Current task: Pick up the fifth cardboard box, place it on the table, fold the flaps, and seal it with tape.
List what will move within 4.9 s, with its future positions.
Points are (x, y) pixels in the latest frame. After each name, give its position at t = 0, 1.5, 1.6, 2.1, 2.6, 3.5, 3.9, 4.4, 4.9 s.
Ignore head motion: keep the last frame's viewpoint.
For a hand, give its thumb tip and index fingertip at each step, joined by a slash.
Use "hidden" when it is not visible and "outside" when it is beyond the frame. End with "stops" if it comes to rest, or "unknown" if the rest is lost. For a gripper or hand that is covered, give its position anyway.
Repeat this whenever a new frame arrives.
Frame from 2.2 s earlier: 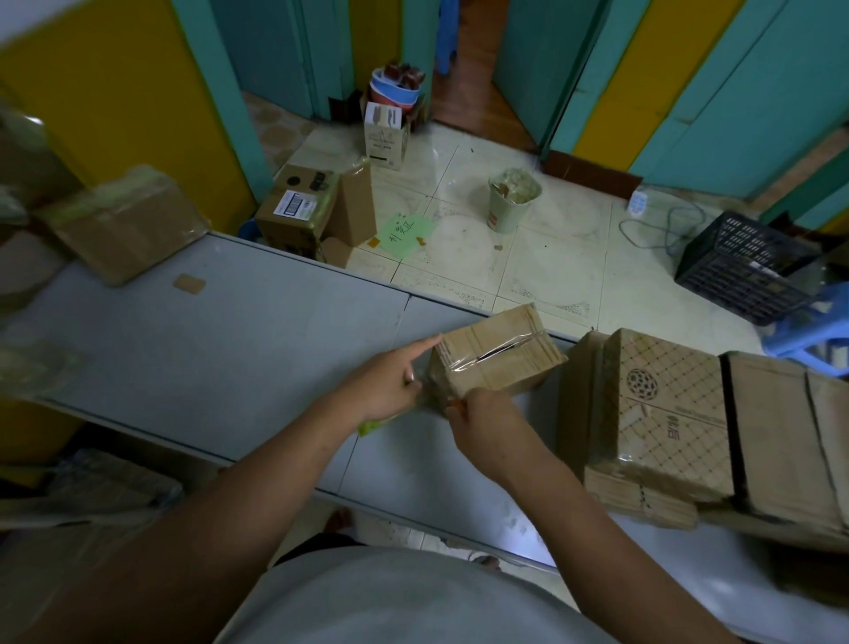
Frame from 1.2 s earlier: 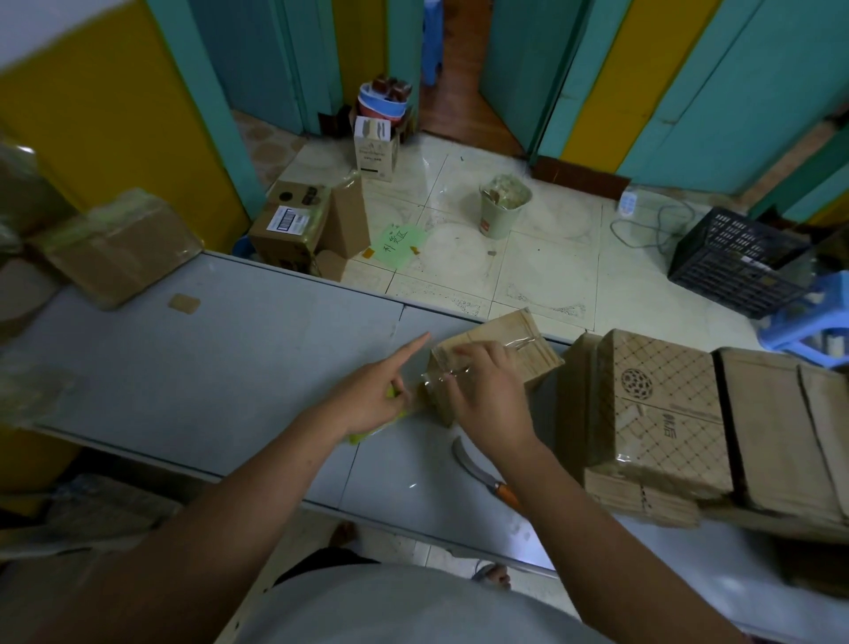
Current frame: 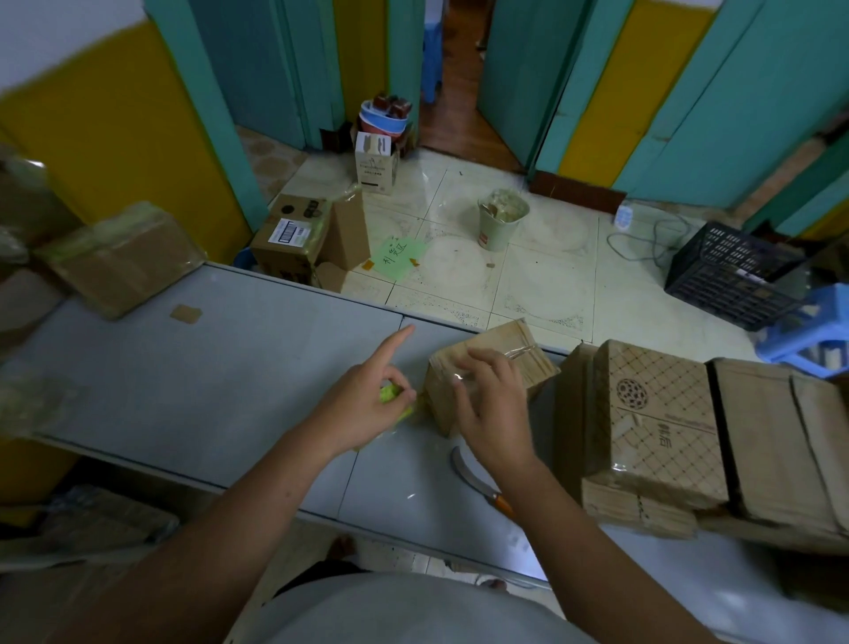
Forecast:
small brown cardboard box: (494, 367) (529, 393) (527, 394) (540, 396) stops
yellow-green roll of clear tape: (391, 401) (421, 469) (420, 466) (437, 438) (486, 436) (512, 442) (509, 425) (461, 425) (425, 413)
left hand: (416, 394)/(406, 321) (469, 451)/(484, 396) (466, 446)/(483, 391) (485, 427)/(505, 357) (523, 447)/(549, 364) (532, 447)/(513, 448) (525, 416)/(515, 436) (492, 414)/(453, 432) (465, 414)/(447, 396)
right hand: (458, 380)/(461, 363) (526, 420)/(529, 390) (532, 417)/(523, 398) (525, 409)/(516, 398) (517, 429)/(513, 421) (548, 411)/(547, 408) (564, 400)/(557, 398) (582, 429)/(572, 424) (574, 454)/(573, 448)

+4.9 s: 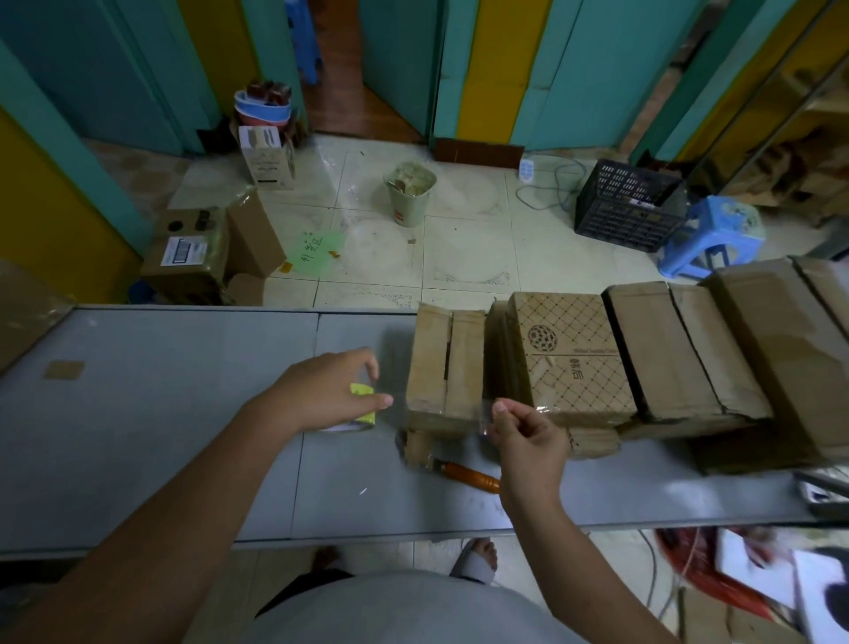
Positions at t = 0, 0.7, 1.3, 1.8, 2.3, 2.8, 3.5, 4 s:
small brown cardboard box: (446, 369) (446, 369) (439, 367) (427, 348) (337, 328) (345, 336) stops
yellow-green roll of clear tape: (350, 409) (353, 411) (370, 406) (366, 392) (331, 414) (346, 427) (333, 432) (325, 436)
curved knife with orange handle: (446, 467) (446, 467) (446, 467) (446, 467) (446, 467) (446, 467) (439, 428) (378, 400)
left hand: (390, 399)/(370, 386) (395, 395)/(405, 401) (396, 404)/(403, 392) (386, 385)/(412, 350) (353, 380)/(355, 356) (364, 388)/(366, 348) (362, 400)/(363, 348) (358, 402)/(360, 349)
right hand: (500, 409)/(497, 403) (495, 411)/(494, 406) (478, 404)/(478, 404) (460, 382)/(465, 370) (400, 329)/(387, 324) (411, 336)/(420, 326) (447, 450)/(441, 440) (394, 411)/(401, 418)

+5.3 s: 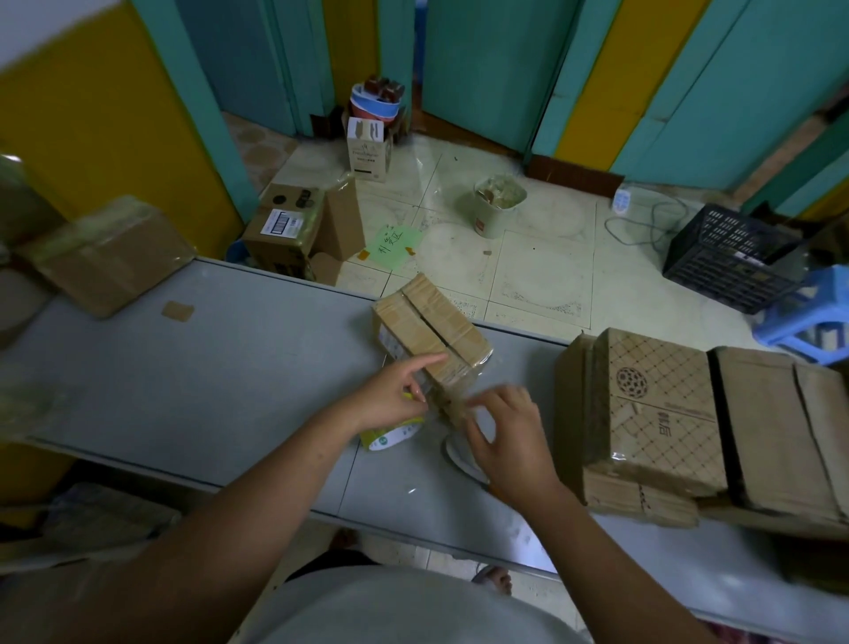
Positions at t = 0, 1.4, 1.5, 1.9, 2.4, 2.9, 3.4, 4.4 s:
small brown cardboard box: (431, 337) (429, 337) (429, 338) (425, 343) (421, 346) (463, 349) stops
yellow-green roll of clear tape: (393, 426) (406, 409) (404, 410) (341, 407) (347, 425) stops
left hand: (426, 411)/(447, 354) (427, 417)/(446, 345) (425, 413)/(437, 341) (378, 419)/(389, 363) (400, 406)/(395, 362) (442, 389)/(448, 361) (437, 390)/(442, 348) (415, 383)/(419, 382)
right hand: (468, 421)/(468, 408) (472, 387)/(476, 364) (473, 375)/(484, 346) (465, 359)/(484, 332) (458, 370)/(473, 345) (468, 394)/(481, 368) (485, 403)/(485, 376) (493, 409)/(487, 405)

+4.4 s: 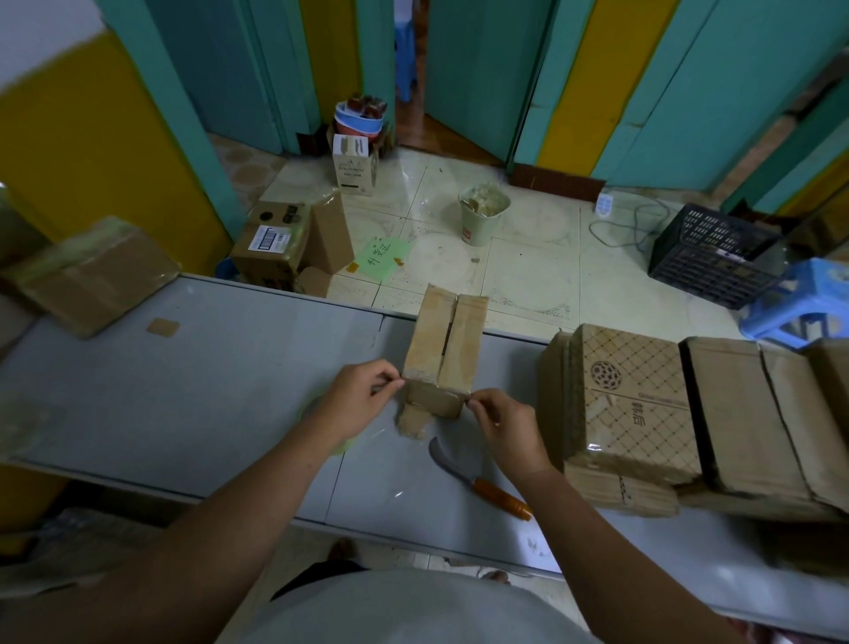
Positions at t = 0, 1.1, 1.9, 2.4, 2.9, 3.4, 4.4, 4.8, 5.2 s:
small brown cardboard box: (444, 352) (446, 349) (445, 349) (459, 347) (438, 377) (467, 350) (472, 364) (469, 363) (479, 361)
yellow-green roll of clear tape: (328, 425) (328, 425) (328, 425) (328, 425) (328, 425) (328, 425) (328, 425) (317, 422) (380, 388)
left hand: (397, 387)/(401, 385) (395, 378)/(404, 378) (400, 362)/(409, 362) (411, 353)/(424, 334) (409, 335)/(431, 320) (468, 370)/(446, 342) (414, 365)/(413, 361) (347, 437)/(338, 436) (392, 410)/(390, 412)
right hand: (474, 408)/(468, 404) (473, 396)/(473, 392) (475, 385)/(463, 403) (476, 376)/(484, 380) (464, 419)/(481, 331) (458, 383)/(518, 349) (470, 397)/(508, 352) (453, 388)/(473, 348) (419, 390)/(433, 335)

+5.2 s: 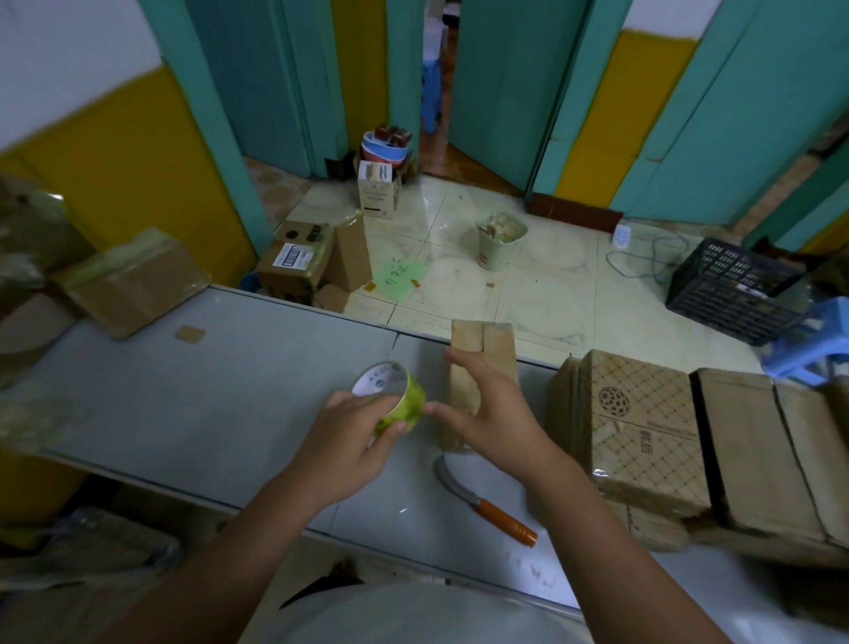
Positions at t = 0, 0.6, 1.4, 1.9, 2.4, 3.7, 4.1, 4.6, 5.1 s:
yellow-green roll of clear tape: (390, 396) (447, 405) (440, 410) (441, 418) (437, 415) (395, 422) (408, 420) (426, 418) (431, 417)
left hand: (400, 423)/(398, 425) (453, 426)/(434, 431) (467, 408)/(434, 423) (447, 397)/(442, 423) (445, 407)/(430, 430) (438, 410)/(441, 415) (446, 415)/(443, 412) stops
right hand: (427, 405)/(443, 353) (474, 393)/(470, 396) (503, 394)/(492, 401) (506, 395)/(508, 401) (516, 397)/(517, 401) (527, 417)/(519, 420) (525, 413)/(512, 426) (524, 414)/(537, 408) (509, 413)/(507, 431)

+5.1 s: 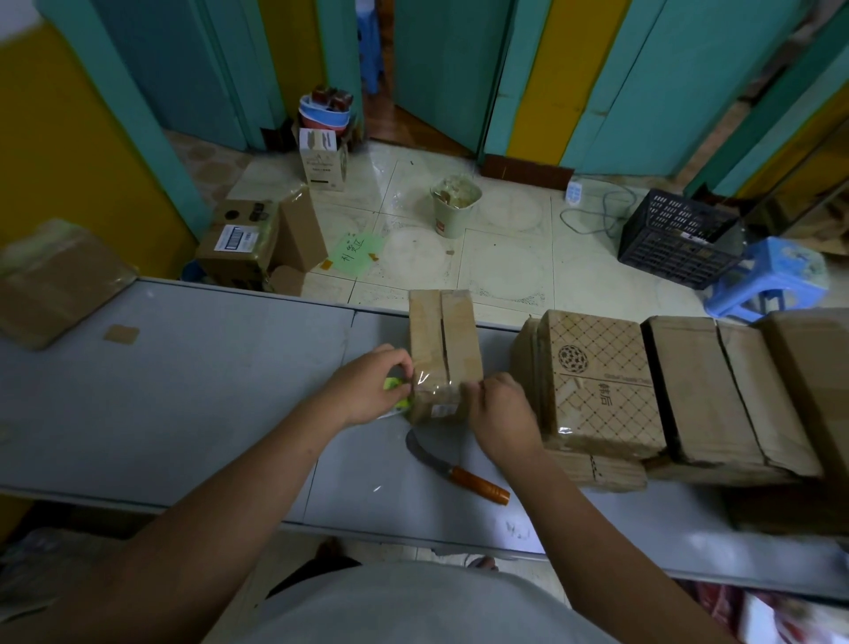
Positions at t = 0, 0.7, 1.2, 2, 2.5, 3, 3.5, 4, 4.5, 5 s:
small brown cardboard box: (443, 355) (424, 341) (420, 344) stops
yellow-green roll of clear tape: (391, 396) (401, 415) (391, 435) (386, 434) (381, 438) (375, 440) (370, 438) (372, 433) (374, 404) (345, 410)
curved knife with orange handle: (450, 471) (450, 471) (450, 471) (456, 463) (473, 430) (433, 411) (430, 422) (445, 464) (452, 466) (452, 466)
left hand: (411, 388)/(409, 381) (424, 400)/(414, 371) (423, 402)/(428, 354) (422, 403)/(431, 348) (417, 416)/(426, 351) (413, 416)/(424, 352) (410, 417)/(426, 351) (416, 418)/(430, 346) (397, 407)/(408, 342) (392, 442)/(403, 390)
right hand: (474, 380)/(473, 399) (475, 352)/(473, 355) (468, 358)/(469, 354) (462, 473)/(469, 472) (479, 445)/(478, 451) (440, 418)/(454, 440) (440, 422)/(450, 441) (458, 474)/(459, 460) (416, 384)/(427, 364) (417, 385)/(426, 364)

